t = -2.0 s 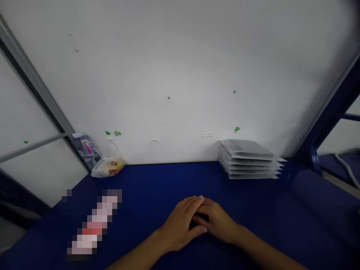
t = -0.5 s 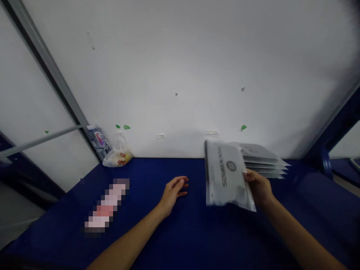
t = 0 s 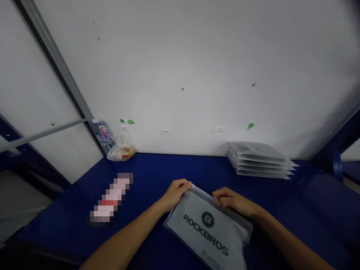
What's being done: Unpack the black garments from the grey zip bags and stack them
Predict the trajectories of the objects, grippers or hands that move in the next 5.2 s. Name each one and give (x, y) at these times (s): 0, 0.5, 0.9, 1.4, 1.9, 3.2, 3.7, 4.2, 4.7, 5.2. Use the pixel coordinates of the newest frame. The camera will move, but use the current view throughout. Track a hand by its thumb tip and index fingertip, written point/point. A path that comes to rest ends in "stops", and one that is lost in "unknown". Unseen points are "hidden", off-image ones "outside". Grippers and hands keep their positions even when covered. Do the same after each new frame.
grey ROCKBROS zip bag: (208, 231) (214, 245) (200, 214) (223, 222) (224, 234) (230, 200) (274, 218) (294, 214) stops
black garment: hidden hidden hidden hidden hidden (197, 200) (196, 197) (204, 199) (201, 194) (203, 190)
left hand: (194, 183)/(192, 191) (201, 188)/(195, 201) (181, 173)/(177, 183) (192, 195)/(197, 193) (211, 229)/(211, 223) (198, 190)/(198, 193) (191, 184)/(187, 189) (184, 197)/(201, 199) (191, 195)/(190, 168) (187, 186)/(183, 167)
right hand: (218, 205)/(223, 209) (199, 196)/(206, 206) (218, 192)/(229, 198) (219, 183)/(226, 188) (208, 191)/(212, 193) (237, 187)/(231, 182) (250, 196)/(253, 192) (264, 196)/(263, 185) (196, 214)/(197, 189) (220, 184)/(216, 189)

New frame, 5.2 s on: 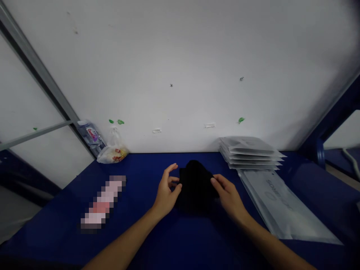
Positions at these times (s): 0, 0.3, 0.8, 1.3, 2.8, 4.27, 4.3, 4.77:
black garment: (196, 187) (202, 190) (194, 190) (193, 190) (199, 215) (195, 212) stops
left hand: (180, 185)/(175, 165) (186, 195)/(186, 178) (160, 181)/(164, 170) (160, 185)/(169, 177) (176, 185)/(175, 177) (180, 238)/(187, 189) (180, 238)/(187, 189) (186, 222)/(188, 189)
right hand: (212, 180)/(209, 185) (226, 186)/(221, 178) (227, 189)/(223, 171) (223, 195)/(220, 182) (228, 188)/(232, 185) (201, 211)/(196, 187) (201, 208)/(196, 186) (248, 154)/(248, 156)

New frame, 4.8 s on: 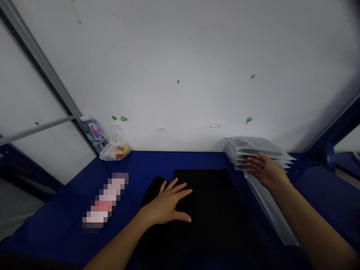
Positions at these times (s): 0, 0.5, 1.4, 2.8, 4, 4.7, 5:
grey ROCKBROS zip bag: (254, 145) (243, 170) (207, 249) (198, 184) (199, 190) (290, 211) (289, 209)
left hand: (193, 224)/(193, 190) (189, 201)/(189, 182) (201, 197)/(196, 210) (168, 173)/(165, 176) (193, 189)/(191, 178) (189, 187)/(187, 178) (188, 187)/(187, 178)

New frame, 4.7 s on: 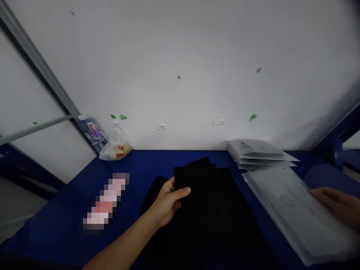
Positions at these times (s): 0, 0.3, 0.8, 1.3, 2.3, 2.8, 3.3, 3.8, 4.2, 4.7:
black garment: (198, 187) (198, 189) (200, 191) (196, 197) (203, 204) (203, 210) (204, 211) (204, 204) (206, 210) (204, 213)
left hand: (191, 189)/(189, 178) (191, 188)/(189, 178) (193, 192)/(189, 182) (184, 180)/(191, 194) (178, 195)/(169, 176) (161, 204)/(160, 192) (178, 182)/(186, 176) (180, 168)/(178, 162) (162, 177)/(162, 176) (153, 180)/(152, 176)

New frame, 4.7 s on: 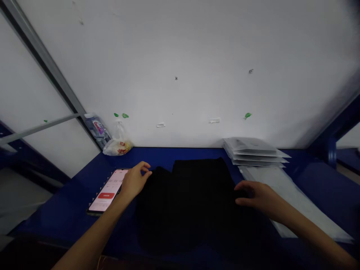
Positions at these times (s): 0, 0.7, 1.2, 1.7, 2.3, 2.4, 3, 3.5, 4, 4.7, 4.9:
grey ROCKBROS zip bag: (252, 146) (252, 146) (252, 146) (252, 146) (252, 146) (252, 146) (252, 145) (208, 213) (202, 224) (214, 174) (220, 180)
left hand: (151, 172)/(151, 169) (141, 220)/(142, 221) (181, 235)/(177, 187) (184, 213)/(178, 179) (197, 177)/(182, 164) (198, 177)/(182, 164) (199, 178)/(190, 165) (181, 159)/(184, 166) (192, 172)/(187, 178) (183, 161)/(180, 166) (190, 166)/(192, 164)
right hand: (237, 198)/(234, 192) (271, 224)/(270, 231) (210, 226)/(210, 195) (210, 217)/(209, 186) (198, 171)/(208, 161) (199, 172)/(209, 161) (245, 152)/(245, 153) (227, 191)/(222, 195) (197, 178)/(205, 188) (234, 177)/(222, 173) (223, 182)/(222, 173)

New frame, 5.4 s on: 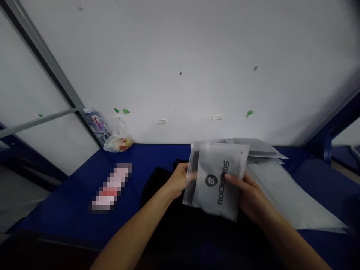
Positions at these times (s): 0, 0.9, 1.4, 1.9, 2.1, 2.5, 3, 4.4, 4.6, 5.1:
grey ROCKBROS zip bag: (217, 180) (288, 196) stops
black garment: hidden (209, 156) (207, 186) (211, 190) (212, 190) (207, 189) (203, 190) (205, 198) (207, 200) (203, 202)
left hand: (208, 175)/(206, 171) (201, 165)/(200, 160) (201, 188)/(178, 155) (213, 200)/(198, 169) (208, 192)/(195, 167) (176, 178)/(171, 167) (168, 188)/(159, 168) (183, 193)/(176, 174) (180, 199)/(180, 194) (159, 189)/(164, 179)
right hand: (225, 175)/(225, 170) (276, 169)/(276, 166) (208, 188)/(207, 170) (218, 186)/(210, 176) (221, 184)/(211, 174) (234, 175)/(227, 172) (241, 186)/(244, 162) (243, 195)/(235, 182) (242, 194)/(234, 183) (243, 191)/(240, 183)

